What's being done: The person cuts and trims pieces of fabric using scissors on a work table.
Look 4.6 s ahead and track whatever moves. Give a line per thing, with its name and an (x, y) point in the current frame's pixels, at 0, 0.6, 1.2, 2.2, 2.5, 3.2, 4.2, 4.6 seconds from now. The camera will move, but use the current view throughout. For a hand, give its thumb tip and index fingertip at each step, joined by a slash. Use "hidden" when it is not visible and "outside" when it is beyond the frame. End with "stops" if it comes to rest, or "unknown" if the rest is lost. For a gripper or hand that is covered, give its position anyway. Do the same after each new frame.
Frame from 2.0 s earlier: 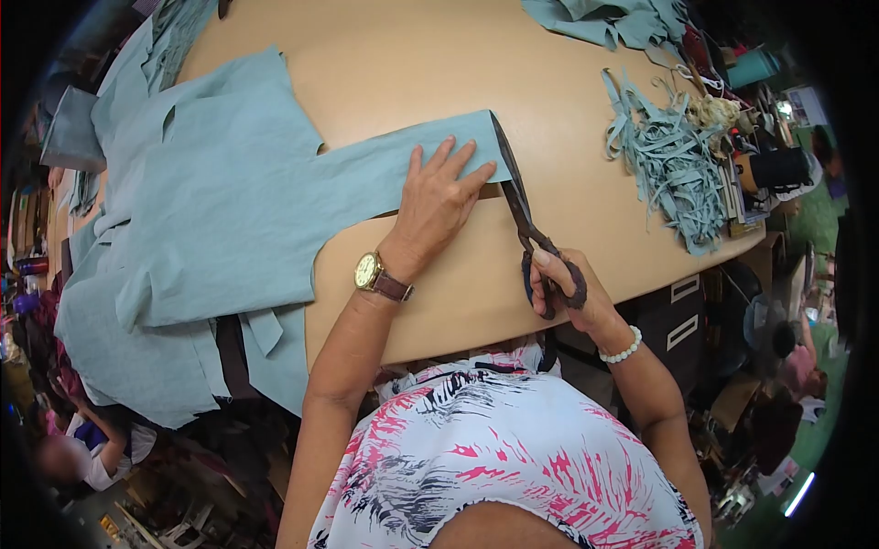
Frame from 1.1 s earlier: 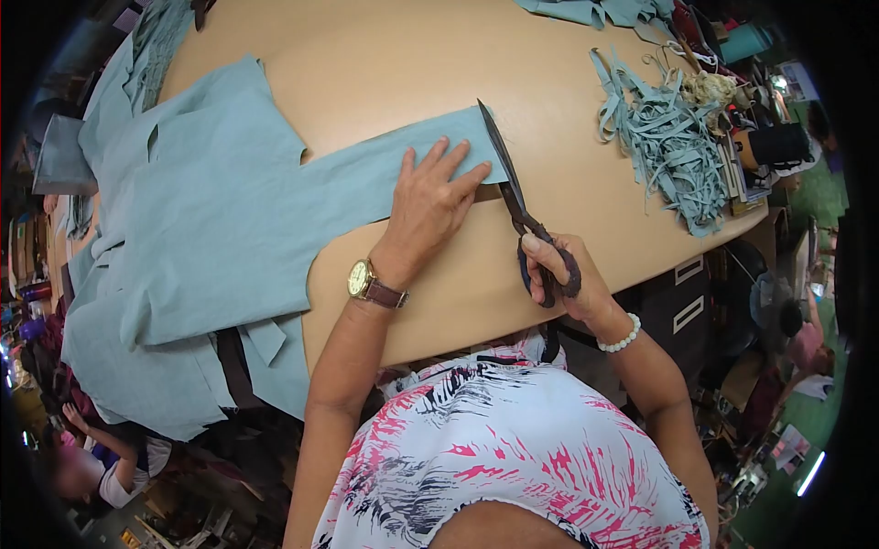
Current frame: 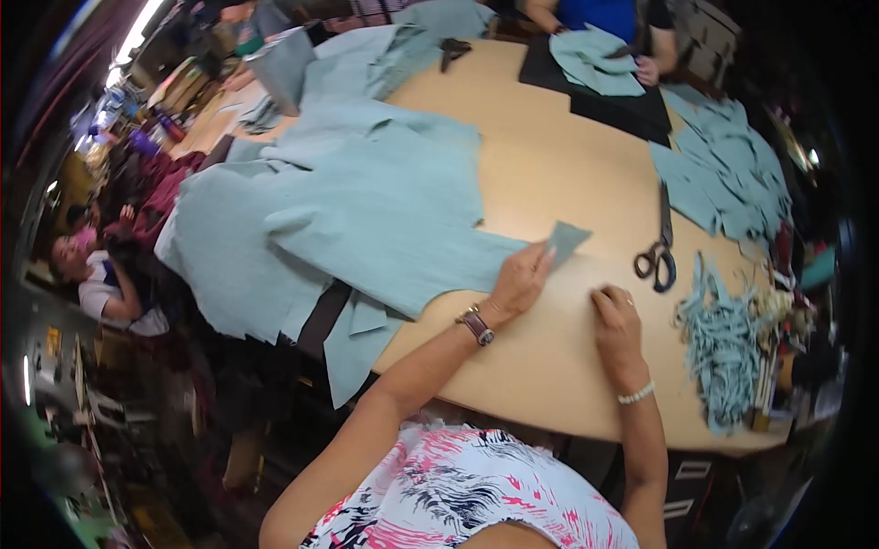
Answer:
large black tailor's scissors: (663, 244) (663, 244) (663, 244) (663, 244) (663, 244) (663, 244) (624, 400) (604, 434)
light teal fabric panel with a long narrow extension: (391, 220) (412, 243) (426, 254) (286, 312) (375, 140) (407, 162) (444, 176) (462, 189)
left hand: (552, 253)/(553, 248) (583, 325)/(584, 281) (353, 231)/(342, 216) (106, 204)/(98, 197) (311, 17)/(315, 5) (494, 149)/(483, 126) (548, 341)/(564, 320) (561, 343)/(570, 330)
right hand: (602, 307)/(599, 291) (677, 265)/(680, 253) (593, 351)/(603, 349) (489, 389)/(502, 369) (532, 288)/(528, 269) (598, 305)/(601, 293) (618, 429)/(626, 429) (596, 471)/(606, 476)

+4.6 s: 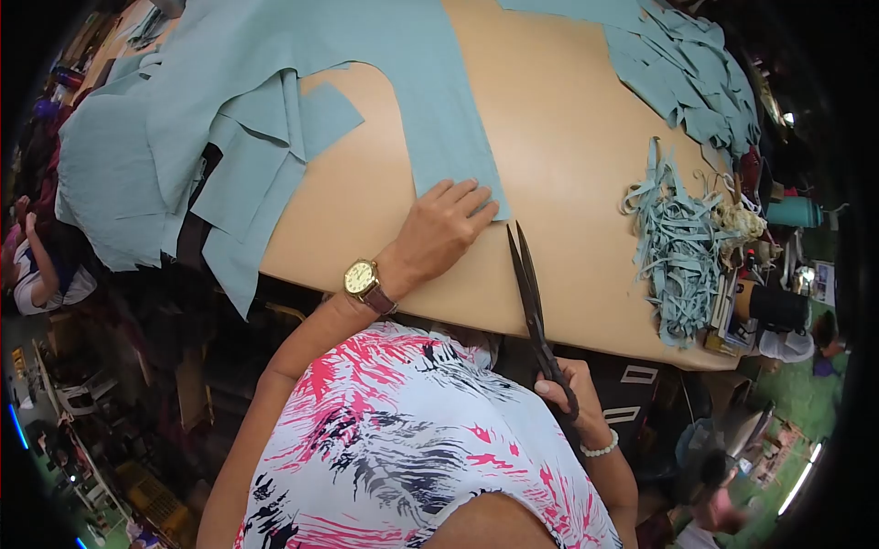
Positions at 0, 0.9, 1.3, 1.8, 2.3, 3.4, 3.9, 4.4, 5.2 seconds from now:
large black tailor's scissors: (538, 336) (519, 302) (519, 308) (516, 294) (513, 293) (505, 284) (502, 280) (499, 287) (496, 249)
light teal fabric panel with a long narrow extension: (336, 34) (346, 50) (346, 50) (340, 53) (338, 59) (346, 72) (345, 74) (352, 65) (337, 57)
left hand: (477, 220)/(489, 204) (478, 226)/(489, 214) (475, 227)/(489, 214) (473, 241)/(487, 228) (472, 247)/(486, 232) (470, 257)/(485, 235) (473, 262)/(484, 242) (469, 257)/(483, 239) (465, 249)/(477, 232)
right hand: (530, 385)/(543, 389) (504, 351)/(518, 357) (505, 357)/(520, 368) (504, 347)/(515, 352) (500, 343)/(513, 349) (497, 327)/(500, 339) (492, 319)/(498, 334) (482, 328)/(494, 340) (488, 277)/(491, 305)

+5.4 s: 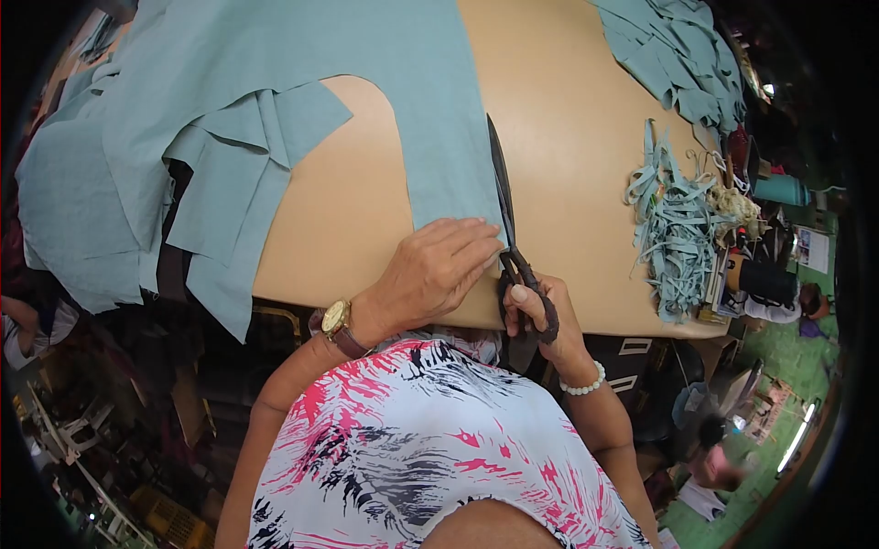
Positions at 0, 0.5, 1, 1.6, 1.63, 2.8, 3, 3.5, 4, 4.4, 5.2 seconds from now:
large black tailor's scissors: (511, 247) (510, 259) (508, 223) (506, 222) (506, 222) (505, 234) (508, 235) (517, 219) (511, 212) (509, 224) (514, 196)
light teal fabric panel with a long narrow extension: (323, 44) (328, 45) (318, 37) (319, 42) (319, 43) (328, 29) (327, 23) (333, 25) (338, 31) (342, 32) (337, 38)
left hand: (479, 259)/(494, 240) (475, 256)/(491, 235) (474, 261)/(491, 240) (474, 272)/(490, 251) (473, 272)/(491, 251) (478, 271)/(487, 235) (475, 186)/(481, 148) (468, 176)/(492, 152) (466, 188)/(493, 165) (466, 191)/(492, 168) (466, 205)/(491, 180)
right hand: (507, 287)/(507, 304) (498, 298)/(504, 310) (506, 260)/(507, 284) (508, 256)/(506, 282) (509, 255)/(506, 283) (495, 271)/(502, 295) (494, 275)/(505, 300) (522, 255)/(517, 293) (509, 246)/(510, 285) (499, 263)/(510, 297) (509, 214)/(506, 258)

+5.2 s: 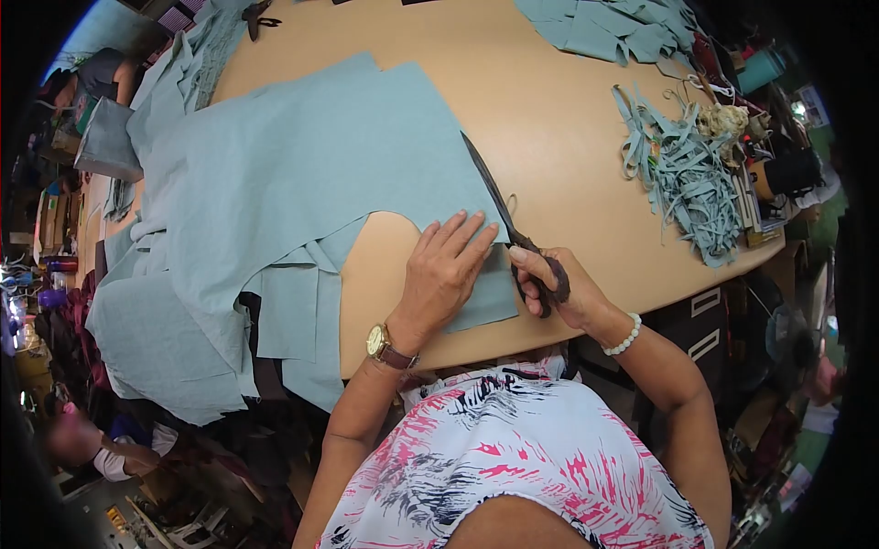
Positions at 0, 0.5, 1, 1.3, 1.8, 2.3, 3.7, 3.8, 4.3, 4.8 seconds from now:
large black tailor's scissors: (511, 231) (513, 239) (500, 208) (500, 210) (500, 208) (485, 185) (488, 184) (493, 196) (487, 184) (486, 183)
light teal fabric panel with a long narrow extension: (323, 165) (320, 164) (319, 167) (320, 168) (321, 171) (306, 173) (306, 181) (304, 182) (301, 190) (300, 199)
left hand: (481, 252)/(491, 224) (480, 253)/(490, 225) (484, 260)/(492, 233) (484, 261)/(490, 236) (479, 261)/(485, 236) (477, 272)/(487, 246) (472, 282)/(483, 257) (469, 277)/(480, 253) (454, 275)/(470, 254) (451, 288)/(468, 268)
right hand: (511, 249)/(528, 283) (510, 258)/(528, 289) (497, 217)/(502, 253) (495, 223)/(505, 257) (497, 226)/(511, 258) (484, 189)/(501, 226) (491, 182)/(497, 220) (503, 194)/(504, 234) (493, 195)/(503, 233) (492, 180)/(498, 219)

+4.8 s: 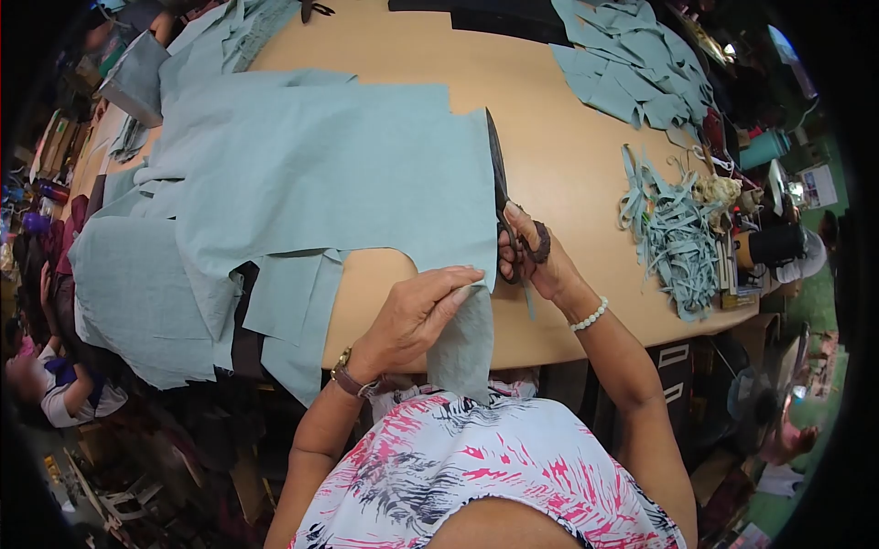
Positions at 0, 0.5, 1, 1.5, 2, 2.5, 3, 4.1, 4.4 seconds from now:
large black tailor's scissors: (503, 206) (508, 223) (516, 231) (510, 232) (513, 225) (510, 228) (506, 217) stops
light teal fabric panel with a long narrow extension: (336, 178) (346, 179) (354, 177) (359, 177) (368, 167) (340, 185) hidden (335, 182) (334, 182)
left hand: (458, 291)/(476, 276) (461, 294)/(481, 280) (464, 291)/(483, 283) (456, 295)/(476, 290) (456, 295)/(475, 286) (469, 176)/(454, 129) unknown
right hand: (510, 204)/(505, 241) (521, 223)/(514, 260) (530, 239)/(522, 276) (520, 233)/(517, 268) (515, 240)/(519, 274) (517, 243)/(519, 273) (520, 234)/(512, 266) (511, 230)/(512, 260) (512, 234)/(510, 262)

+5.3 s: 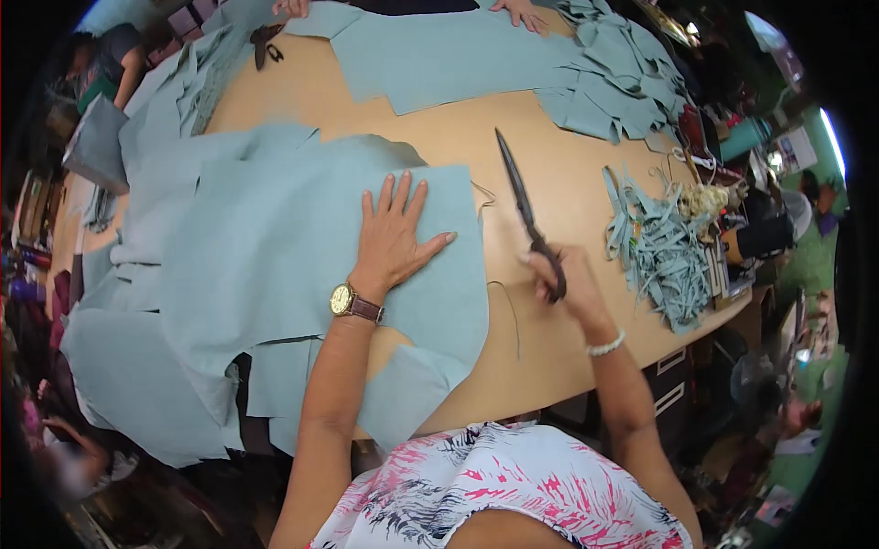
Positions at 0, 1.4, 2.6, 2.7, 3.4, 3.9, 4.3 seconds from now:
large black tailor's scissors: (529, 222) (528, 277) (536, 307) (534, 306) (538, 309) (539, 293) (566, 197)
light teal fabric panel with a long narrow extension: (323, 247) (366, 259) (426, 332) (427, 332) (441, 331) (431, 332) (342, 318)
left hand: (448, 236)/(420, 181) (463, 177)/(450, 166) (516, 247)/(529, 224) (516, 248)/(528, 225) (520, 246)/(531, 221) (503, 250)/(512, 220) (447, 307)/(461, 277)
right hand: (520, 254)/(535, 270) (519, 305)/(532, 324) (527, 385)/(524, 356) (523, 383)/(524, 356) (525, 389)/(540, 364) (531, 357)/(547, 356) (558, 228)/(572, 225)

